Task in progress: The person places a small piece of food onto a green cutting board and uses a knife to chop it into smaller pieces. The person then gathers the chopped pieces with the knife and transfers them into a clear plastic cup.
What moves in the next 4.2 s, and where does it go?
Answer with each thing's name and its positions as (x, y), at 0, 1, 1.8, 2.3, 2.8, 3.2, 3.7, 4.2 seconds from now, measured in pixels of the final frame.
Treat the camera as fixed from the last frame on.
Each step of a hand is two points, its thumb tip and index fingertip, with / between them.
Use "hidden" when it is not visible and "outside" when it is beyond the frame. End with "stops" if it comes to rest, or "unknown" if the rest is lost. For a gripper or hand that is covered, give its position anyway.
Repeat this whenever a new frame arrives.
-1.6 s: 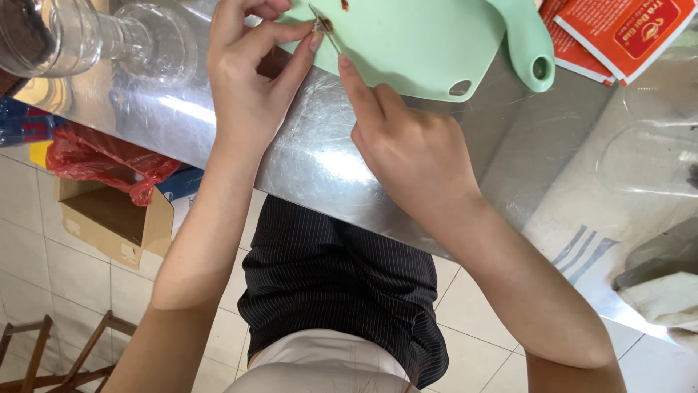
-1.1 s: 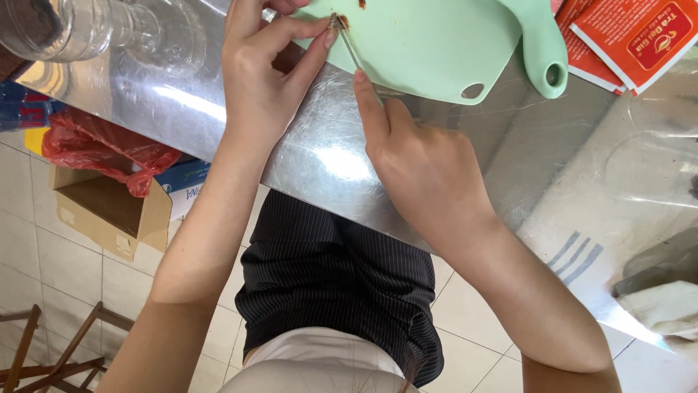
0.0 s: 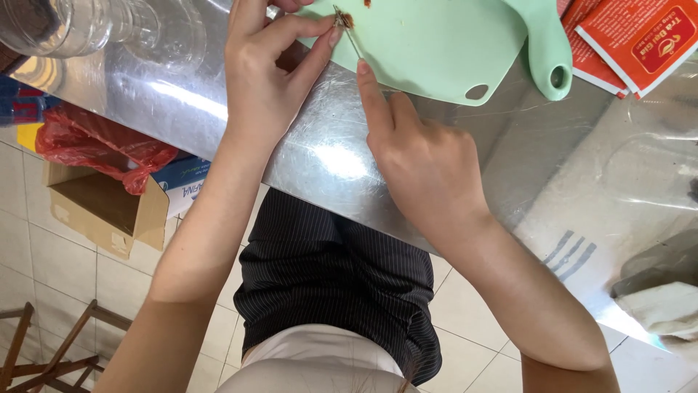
small knife with green handle: (353, 45) (355, 44) (370, 39) (349, 33) (365, 51) (353, 39) (361, 51) (350, 37)
right hand: (403, 113)/(365, 67) (407, 114)/(365, 66) (393, 102)/(387, 43) (393, 110)/(360, 56) (406, 122)/(380, 64) (390, 111)/(364, 57) (401, 129)/(375, 73) (391, 109)/(361, 57)

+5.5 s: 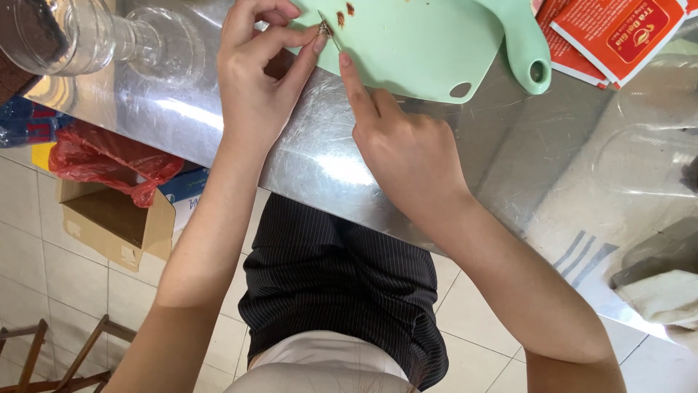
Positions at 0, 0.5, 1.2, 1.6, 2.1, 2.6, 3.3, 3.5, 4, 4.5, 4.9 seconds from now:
small knife with green handle: (336, 43) (352, 59) (334, 39) (344, 51) (341, 34) (336, 43) (349, 39) (344, 38) (335, 41) (336, 50) (341, 57)
right hand: (384, 110)/(345, 60) (395, 127)/(371, 72) (379, 110)/(345, 57) (398, 126)/(358, 69) (382, 105)/(355, 52) (395, 111)/(346, 59) (405, 120)/(366, 61) (386, 116)/(358, 61) (367, 114)/(347, 60) (382, 120)/(348, 68) (399, 137)/(351, 80)

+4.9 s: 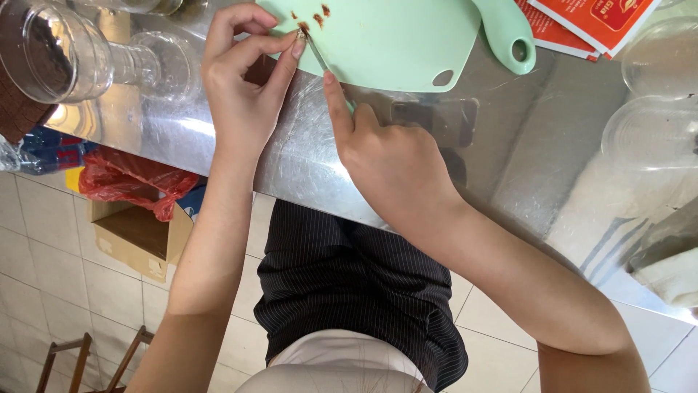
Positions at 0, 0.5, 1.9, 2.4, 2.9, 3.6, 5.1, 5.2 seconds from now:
small knife with green handle: (318, 57) (312, 43) (313, 41) (313, 48) (317, 58) (309, 40) (312, 51) (313, 55)
right hand: (386, 130)/(330, 79) (369, 110)/(323, 60) (352, 110)/(326, 57) (353, 118)/(323, 65) (378, 133)/(330, 78) (351, 111)/(324, 55) (373, 117)/(321, 67) (377, 124)/(322, 73)

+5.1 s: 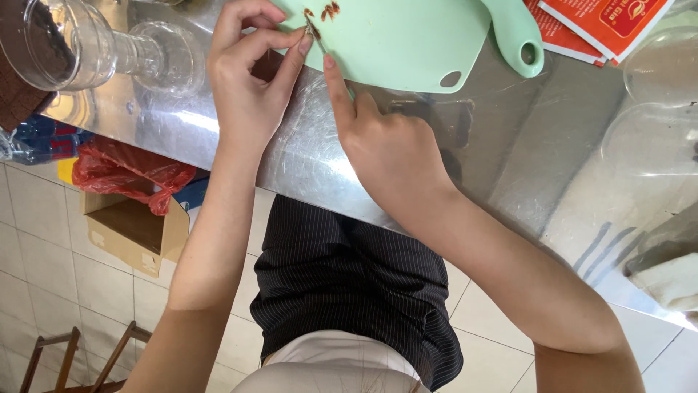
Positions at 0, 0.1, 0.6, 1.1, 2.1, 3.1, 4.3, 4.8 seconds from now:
small knife with green handle: (322, 47) (323, 50) (338, 48) (320, 40) (330, 35) (333, 46) (337, 21) (326, 31)
left hand: (307, 34)/(304, 40) (307, 33)/(305, 39) (302, 30)/(300, 30) (306, 34)/(302, 36) (297, 26)/(293, 22) (305, 29)/(302, 27) stops
right hand: (380, 115)/(330, 64) (384, 122)/(331, 69) (397, 122)/(349, 68) (387, 109)/(335, 56) (384, 100)/(344, 50) (365, 99)/(350, 44) (386, 91)/(349, 37) (380, 104)/(341, 47)

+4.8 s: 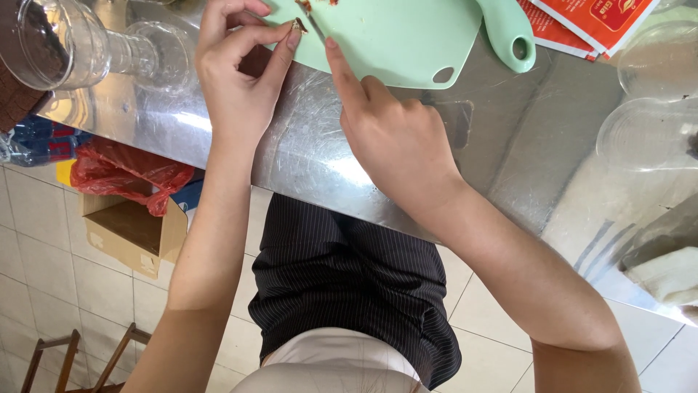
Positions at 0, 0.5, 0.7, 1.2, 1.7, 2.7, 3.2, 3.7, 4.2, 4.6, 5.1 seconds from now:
small knife with green handle: (318, 29) (333, 15) (328, 22) (314, 39) (317, 45) (310, 38) (330, 34) (310, 38) (314, 55) (311, 37) (310, 47)
right hand: (374, 101)/(334, 45) (387, 88)/(345, 32) (382, 90)/(340, 36) (357, 106)/(328, 53) (365, 115)/(333, 62) (369, 111)/(321, 56) (369, 106)/(342, 51) (355, 107)/(323, 53) (368, 130)/(323, 76) (362, 110)/(327, 54) (365, 117)/(317, 68)

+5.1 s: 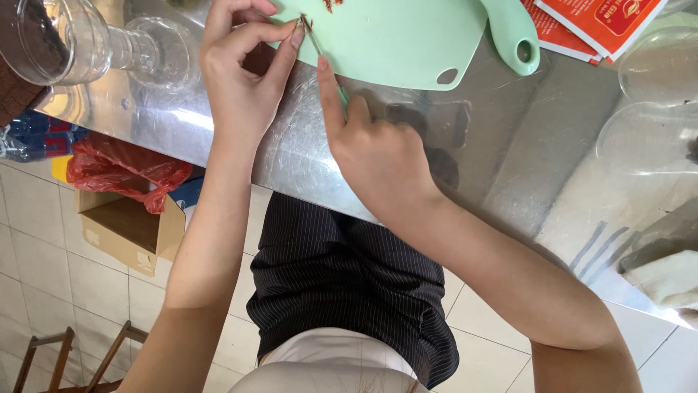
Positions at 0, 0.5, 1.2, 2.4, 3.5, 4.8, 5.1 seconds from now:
small knife with green handle: (315, 45) (332, 41) (321, 36) (342, 15) (329, 27) (333, 26) (323, 33)
left hand: (297, 25)/(297, 32) (298, 25)/(295, 28) (294, 20)/(293, 21) (296, 24)/(293, 20) (295, 22)/(292, 17) (295, 21)/(293, 21) (296, 22)/(294, 29)
right hand: (369, 116)/(322, 66) (374, 114)/(344, 64) (371, 103)/(338, 55) (387, 90)/(352, 34) (387, 94)/(342, 49) (393, 88)/(339, 43) (374, 93)/(338, 42)

